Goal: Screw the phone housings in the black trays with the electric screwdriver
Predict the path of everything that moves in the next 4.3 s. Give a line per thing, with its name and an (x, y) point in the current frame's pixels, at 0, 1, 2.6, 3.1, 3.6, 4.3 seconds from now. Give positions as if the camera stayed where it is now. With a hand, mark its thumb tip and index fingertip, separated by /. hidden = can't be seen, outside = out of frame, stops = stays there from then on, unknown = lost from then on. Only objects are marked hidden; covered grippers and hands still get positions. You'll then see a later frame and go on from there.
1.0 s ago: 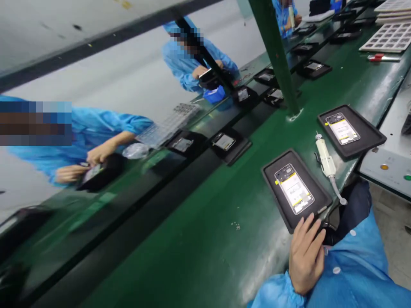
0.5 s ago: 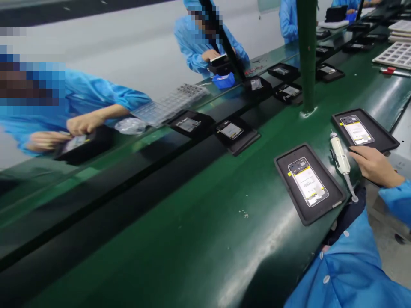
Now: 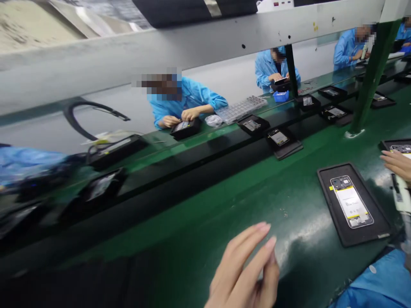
white electric screwdriver: (402, 190) (387, 181) (389, 190) (389, 193) (387, 197) (385, 196)
left hand: (264, 253)/(271, 247) outside/(398, 170) outside/(394, 175) (408, 210)/(392, 184) (390, 199)/(380, 183) unknown
right hand: (395, 171)/(381, 172) (353, 193)/(353, 194) unknown

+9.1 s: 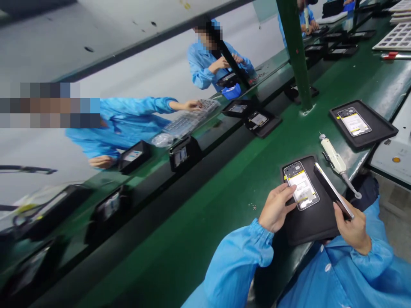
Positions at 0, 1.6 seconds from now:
phone housing with exposed battery: (301, 185) (254, 196)
phone housing with exposed battery: (334, 192) (298, 184)
left hand: (297, 184)/(292, 184) (247, 196)/(244, 198)
right hand: (336, 206)/(336, 194) (306, 197)/(301, 178)

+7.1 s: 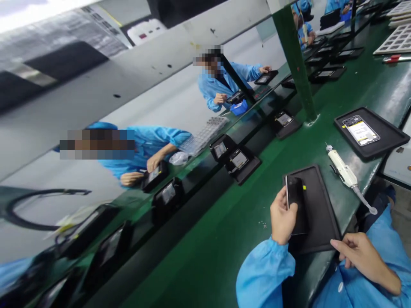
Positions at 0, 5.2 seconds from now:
phone housing with exposed battery: (296, 204) (319, 185)
left hand: (301, 204)/(293, 184) (318, 179)/(315, 180)
right hand: (331, 241)/(341, 257) (402, 195)/(397, 194)

